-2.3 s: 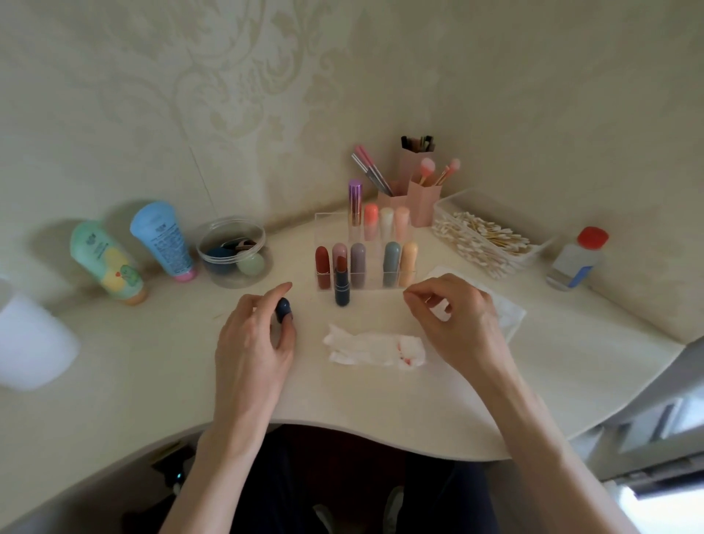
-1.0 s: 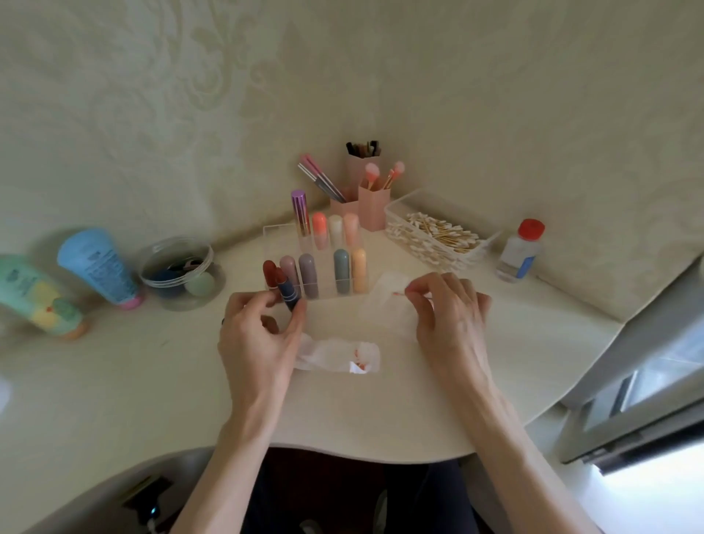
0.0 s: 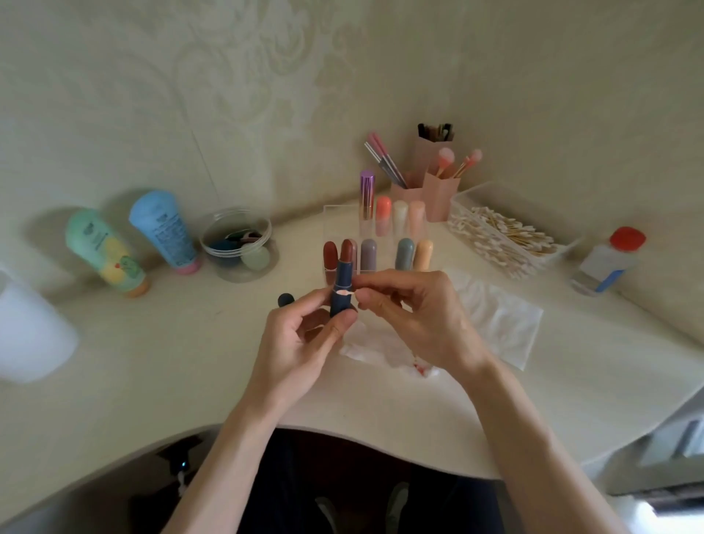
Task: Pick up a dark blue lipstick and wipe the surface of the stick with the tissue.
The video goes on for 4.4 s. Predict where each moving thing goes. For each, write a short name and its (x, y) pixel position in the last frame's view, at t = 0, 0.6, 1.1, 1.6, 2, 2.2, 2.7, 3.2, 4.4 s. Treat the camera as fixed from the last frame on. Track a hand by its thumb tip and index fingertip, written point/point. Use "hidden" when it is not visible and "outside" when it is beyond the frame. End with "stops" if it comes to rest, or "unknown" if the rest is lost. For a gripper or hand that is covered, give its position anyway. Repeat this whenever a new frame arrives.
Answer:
left hand: (352, 310)/(359, 286) (358, 318)/(354, 292) (343, 312)/(339, 287) (346, 316)/(345, 293) (352, 313)/(347, 284) (348, 317)/(339, 291) (346, 312)/(339, 289) (335, 308)/(334, 292) (350, 318)/(339, 291)
right hand: (363, 294)/(352, 280) (367, 300)/(359, 290) (364, 299)/(356, 292) (362, 302)/(352, 294) (364, 302)/(354, 295) (367, 300)/(358, 291) (360, 303)/(351, 297) stops

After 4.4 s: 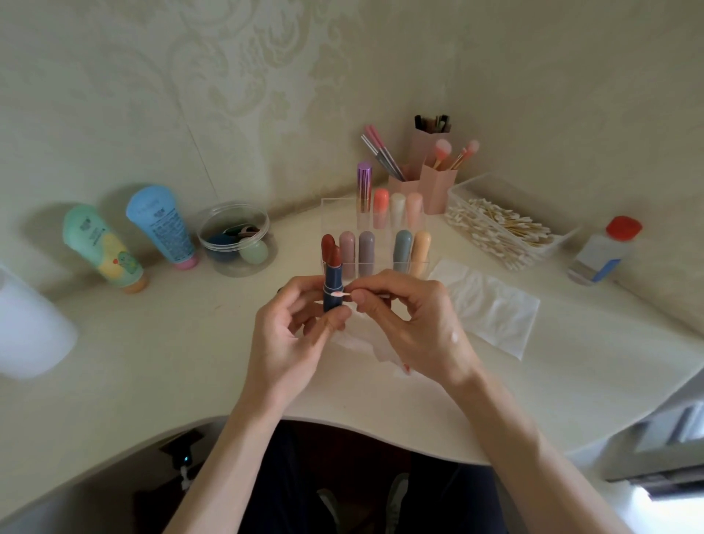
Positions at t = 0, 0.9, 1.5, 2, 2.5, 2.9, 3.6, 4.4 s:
dark blue lipstick: (333, 286) (331, 285) (328, 281) (340, 276) stops
dark blue lipstick cap: (286, 292) (286, 292) (286, 292) (286, 292) (286, 292) (286, 292) (284, 296) (299, 304)
cotton swab: (348, 294) (361, 285) (398, 259) (400, 259) (401, 260) (401, 260) (358, 291) (339, 295)
left hand: (349, 309)/(337, 283) (340, 306)/(338, 282) (339, 293)/(331, 283) (352, 287)/(340, 274) (354, 288)/(340, 273) (344, 297)/(332, 272) (290, 297)/(284, 285) (297, 309)/(301, 297)
right hand: (361, 295)/(351, 289) (371, 286)/(363, 280) (407, 264)/(401, 261) (406, 264)/(401, 262) (407, 264)/(402, 261) (407, 264)/(402, 261) (383, 291)/(365, 287) (356, 289)/(346, 288)

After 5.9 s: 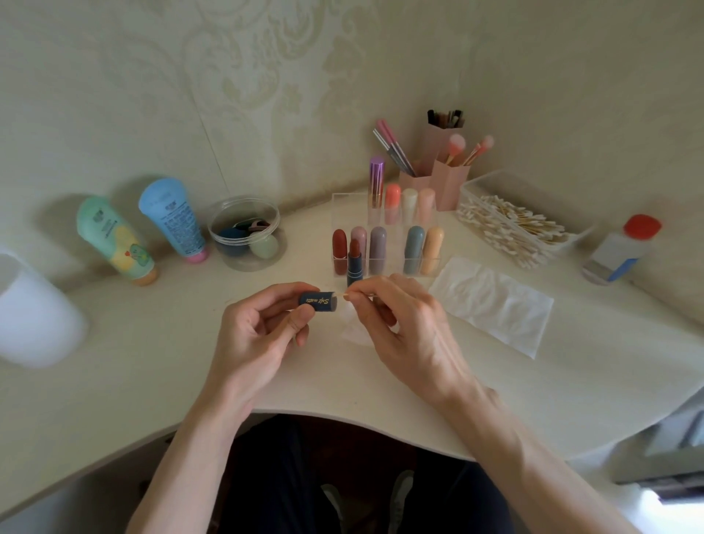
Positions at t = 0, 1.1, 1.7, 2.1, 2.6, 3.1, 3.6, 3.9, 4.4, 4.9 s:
dark blue lipstick: (354, 270) (354, 270) (354, 270) (354, 270) (353, 268) (317, 276) (314, 295) (315, 297) (318, 300) (353, 273)
dark blue lipstick cap: (318, 302) (322, 298) (382, 292) (310, 273) (288, 283) (276, 295) (265, 308) (265, 308) (262, 309) (306, 284)
cotton swab: (344, 295) (406, 289) (472, 291) (472, 293) stops
left hand: (311, 310)/(315, 293) (318, 306)/(318, 279) (383, 307)/(377, 288) (313, 282)/(311, 253) (293, 295)/(305, 274) (311, 288)/(318, 267) (310, 285)/(308, 279) (304, 290)/(307, 278) (308, 296)/(307, 289) (300, 288)/(309, 256)
right hand: (361, 292)/(357, 295) (415, 293)/(407, 289) (478, 294)/(476, 287) (407, 285)/(410, 267) (350, 278)/(366, 276) (334, 299)/(326, 285) (323, 313)/(326, 295) (322, 309)/(311, 293) (320, 311)/(322, 292) (356, 290)/(362, 264)

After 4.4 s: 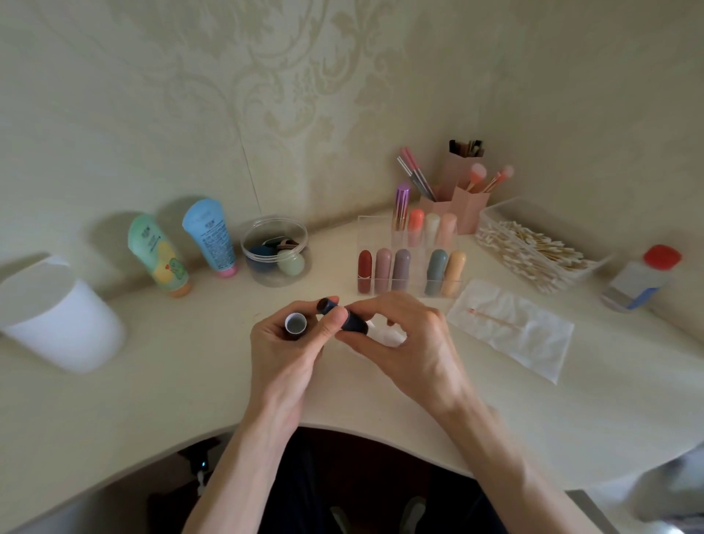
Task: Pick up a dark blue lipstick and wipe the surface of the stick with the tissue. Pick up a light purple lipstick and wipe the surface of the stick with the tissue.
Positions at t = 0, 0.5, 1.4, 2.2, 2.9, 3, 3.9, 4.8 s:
dark blue lipstick: (348, 318) (381, 293) (384, 308) (425, 273) (418, 276) stops
dark blue lipstick cap: (295, 325) (336, 302) (356, 296) (423, 254) (420, 259) stops
light purple lipstick: (400, 277) (400, 277) (400, 277) (400, 277) (405, 263) (413, 254) (404, 286) (372, 303)
light purple lipstick cap: (403, 259) (403, 259) (403, 259) (403, 259) (405, 246) (405, 236) (304, 312) hidden
left hand: (339, 313)/(336, 307) (330, 306)/(339, 275) (365, 304)/(352, 288) (426, 266)/(419, 243) (404, 261)/(400, 249) (407, 248)/(401, 241) (310, 319)/(306, 299) (361, 295)/(366, 286)
right hand: (348, 329)/(350, 310) (382, 309)/(389, 285) (374, 315)/(382, 294) (459, 290)/(451, 281) (452, 293)/(444, 284) (441, 291)/(438, 280) (403, 303)/(406, 288) (387, 311)/(377, 316)

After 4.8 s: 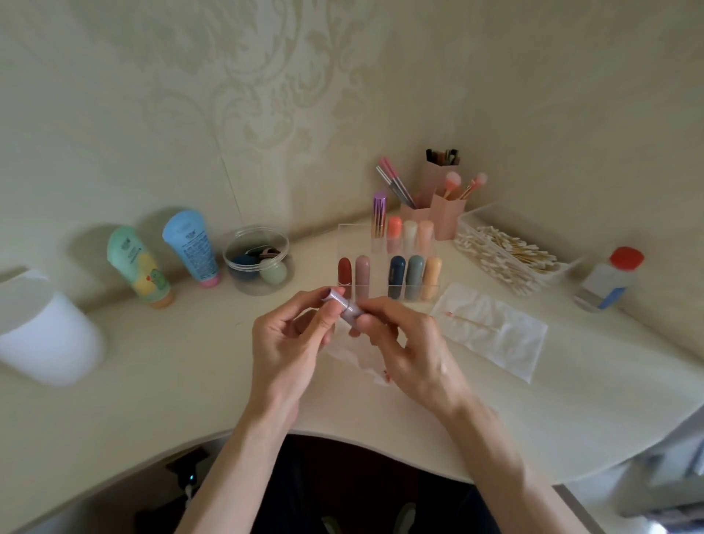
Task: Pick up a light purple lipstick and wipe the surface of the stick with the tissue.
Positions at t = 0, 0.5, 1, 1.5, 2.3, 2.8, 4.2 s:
light purple lipstick: (348, 309) (344, 314) (351, 306) (312, 295) (355, 307) (356, 310) (374, 311)
crumpled lipstick-stained tissue: (359, 352) (359, 352) (359, 352) (359, 352) (403, 316) (397, 312) (399, 325)
left hand: (336, 302)/(341, 292) (331, 304)/(340, 296) (353, 315)/(355, 291) (319, 299)/(333, 299) (346, 318)/(362, 322) (344, 315)/(366, 330) (365, 328)/(365, 324)
right hand: (364, 317)/(354, 322) (367, 313)/(355, 326) (377, 299)/(363, 331) (369, 318)/(371, 313) (386, 309)/(381, 310) (386, 303)/(375, 288) (384, 316)/(368, 333)

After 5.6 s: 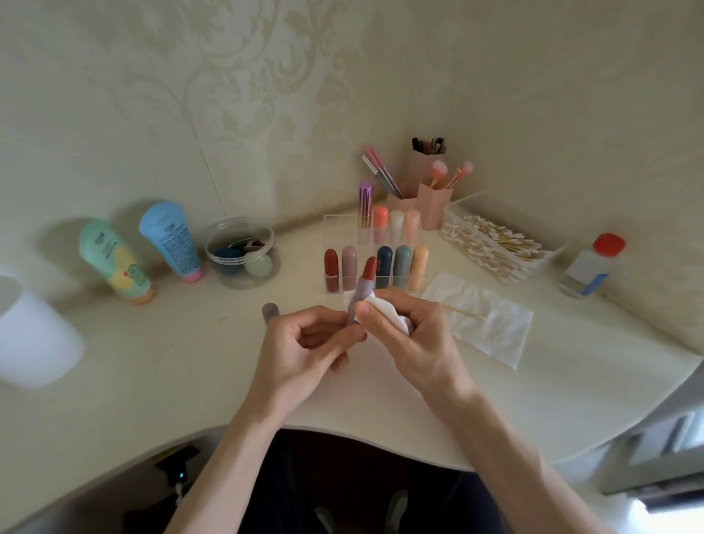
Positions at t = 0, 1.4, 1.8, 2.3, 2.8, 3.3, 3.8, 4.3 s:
light purple lipstick: (359, 301) (356, 310) (355, 308) (343, 297) (337, 298) (355, 311) (360, 314) (362, 311)
left hand: (362, 328)/(356, 328) (370, 332)/(360, 316) (362, 331)/(354, 331) (343, 317)/(345, 313) (331, 307)/(362, 317) (348, 319)/(363, 347) (362, 334)/(365, 337) (357, 327)/(369, 334)
right hand: (363, 303)/(359, 320) (367, 301)/(358, 318) (372, 302)/(363, 317) (375, 308)/(370, 326) (391, 290)/(381, 328) (368, 300)/(357, 336) (370, 299)/(366, 338) (376, 294)/(364, 323)

